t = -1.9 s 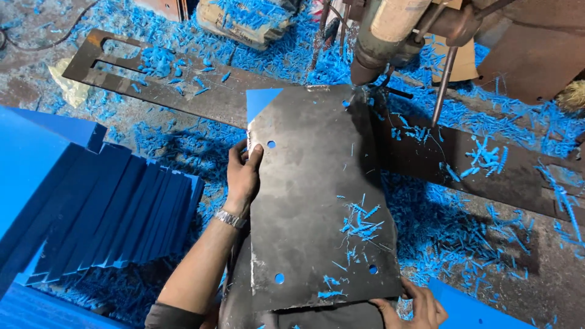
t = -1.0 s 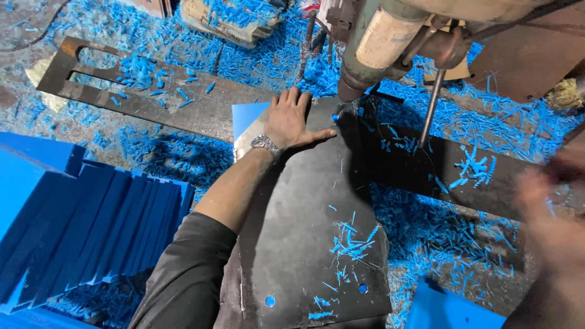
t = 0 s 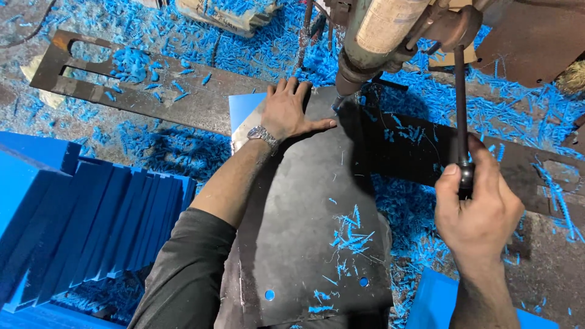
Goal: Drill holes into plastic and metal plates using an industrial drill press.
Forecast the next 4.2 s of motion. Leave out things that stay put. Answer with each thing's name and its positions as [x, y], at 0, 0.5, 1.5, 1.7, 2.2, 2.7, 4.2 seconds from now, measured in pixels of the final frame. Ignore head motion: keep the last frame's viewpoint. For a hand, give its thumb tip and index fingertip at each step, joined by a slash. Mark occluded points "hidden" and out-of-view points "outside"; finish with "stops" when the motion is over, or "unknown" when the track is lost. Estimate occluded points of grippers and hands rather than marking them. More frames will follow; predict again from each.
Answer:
drill press feed lever: [462, 114] [454, 111] [447, 108] [442, 106] [439, 107] [443, 106] [432, 87]
right hand: [454, 169]/[476, 139] [442, 169]/[456, 153] [421, 162]/[436, 154] [416, 165]/[430, 156] [411, 162]/[425, 157] [408, 160]/[422, 157] [401, 125]/[414, 122]

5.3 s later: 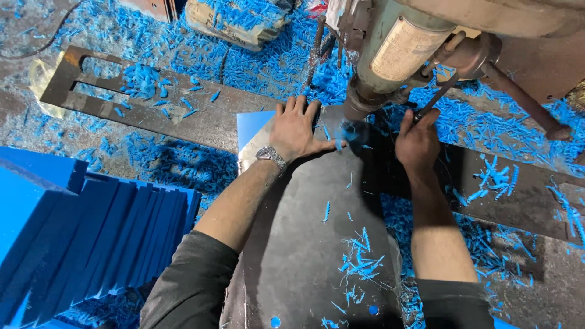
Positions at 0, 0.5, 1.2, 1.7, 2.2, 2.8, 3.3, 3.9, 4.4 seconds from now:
grey metal template plate stacked on blue plastic plate: [318, 227] [318, 227] [315, 230] [315, 232] [323, 219] [333, 202] [334, 209] [326, 241] [324, 262]
drill press feed lever: [437, 96] [438, 87] [446, 81] [448, 78] [439, 94] [454, 72] [450, 85] [580, 99] outside
left hand: [342, 144]/[316, 106] [342, 144]/[317, 105] [344, 148]/[319, 108] [344, 151]/[320, 109] [350, 149]/[323, 111] [355, 140]/[328, 105] [354, 147]/[326, 112] [352, 160]/[324, 117] outside
right hand: [407, 114]/[425, 114] [411, 96]/[442, 93] [416, 95]/[443, 81] [412, 83]/[417, 89] [429, 88]/[435, 90] [412, 40]/[422, 42] [415, 65]/[425, 74] [536, 213]/[524, 164] outside/[377, 284]

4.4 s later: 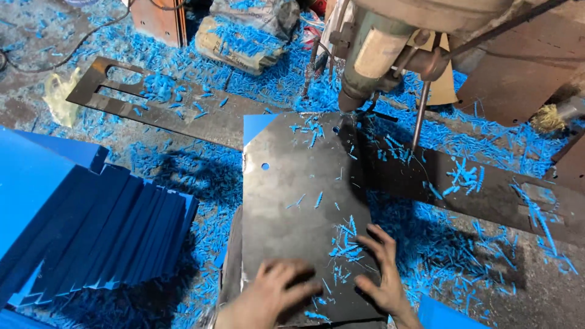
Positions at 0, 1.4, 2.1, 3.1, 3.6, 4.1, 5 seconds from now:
grey metal template plate stacked on blue plastic plate: [308, 218] [283, 198] [308, 166] [315, 170] [318, 168] stops
drill press feed lever: [503, 29] [503, 29] [503, 29] [503, 29] [459, 22] [415, 81] [411, 88]
left hand: [303, 320]/[317, 277] [210, 208]/[182, 189] [239, 157]/[213, 142] [330, 141]/[310, 106] [341, 133]/[314, 104] stops
right hand: [352, 280]/[355, 239] [360, 231]/[370, 200] [369, 203]/[382, 173] [471, 132]/[486, 116] [520, 86]/[505, 85] [421, 153]/[433, 144] [408, 157]/[415, 151]

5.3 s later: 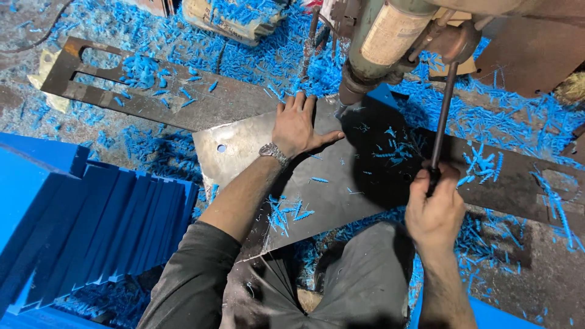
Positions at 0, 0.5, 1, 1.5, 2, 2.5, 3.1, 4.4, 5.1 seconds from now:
drill press feed lever: [444, 117] [439, 116] [436, 114] [433, 111] [427, 104] [424, 98] [426, 90] [434, 67] [442, 69]
right hand: [424, 173]/[436, 169] [413, 169]/[426, 163] [411, 164]/[418, 158] [404, 158]/[417, 154] [397, 143]/[415, 143] [394, 127]/[409, 131] [394, 114]/[411, 117] [411, 81]/[425, 70] [422, 49]/[440, 42]

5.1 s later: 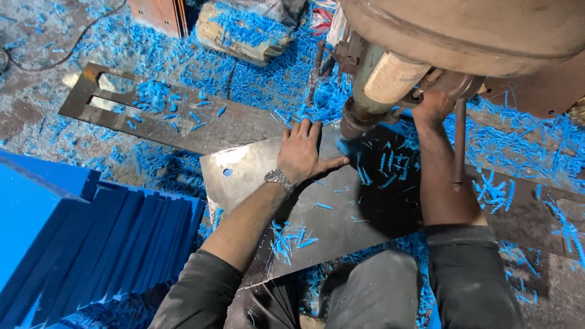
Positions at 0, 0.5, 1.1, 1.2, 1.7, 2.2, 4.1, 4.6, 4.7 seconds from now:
grey metal template plate stacked on blue plastic plate: [322, 196] [327, 196] [326, 195] [327, 195] [323, 198] [321, 214] [299, 276] [319, 240] [317, 233]
drill press feed lever: [448, 90] [450, 92] [460, 99] [454, 99] [501, 103] [550, 78] stops
left hand: [347, 162]/[319, 124] [350, 162]/[322, 125] [352, 162]/[324, 124] [351, 162]/[324, 126] [349, 161]/[321, 124] [338, 251]/[326, 194] [230, 226]/[215, 207] [251, 198]/[238, 180] [244, 191]/[228, 179]
right hand: [425, 72]/[444, 64] [475, 88]/[443, 64] [402, 94]/[413, 93] [407, 101]/[424, 101] outside/[501, 163] [426, 243]/[443, 229] unknown

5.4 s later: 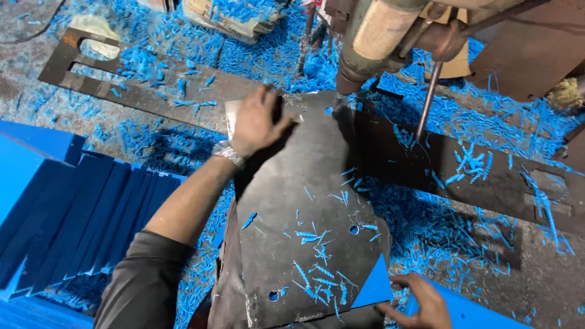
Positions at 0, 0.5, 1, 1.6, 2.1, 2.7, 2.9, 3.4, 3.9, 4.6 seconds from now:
drill press feed lever: [507, 15] [508, 13] [505, 55] [454, 96] [442, 105] [434, 103] stops
left hand: [291, 113]/[275, 87] [335, 130]/[315, 91] [335, 127]/[309, 91] [336, 128]/[310, 91] stops
right hand: [381, 304]/[395, 277] [563, 124]/[575, 111] [560, 91]/[558, 72] [469, 157]/[484, 145] [441, 168]/[448, 165] [421, 168]/[428, 165] [419, 167]/[430, 162] [411, 166]/[428, 157] [405, 166]/[421, 159] [401, 153]/[415, 150]

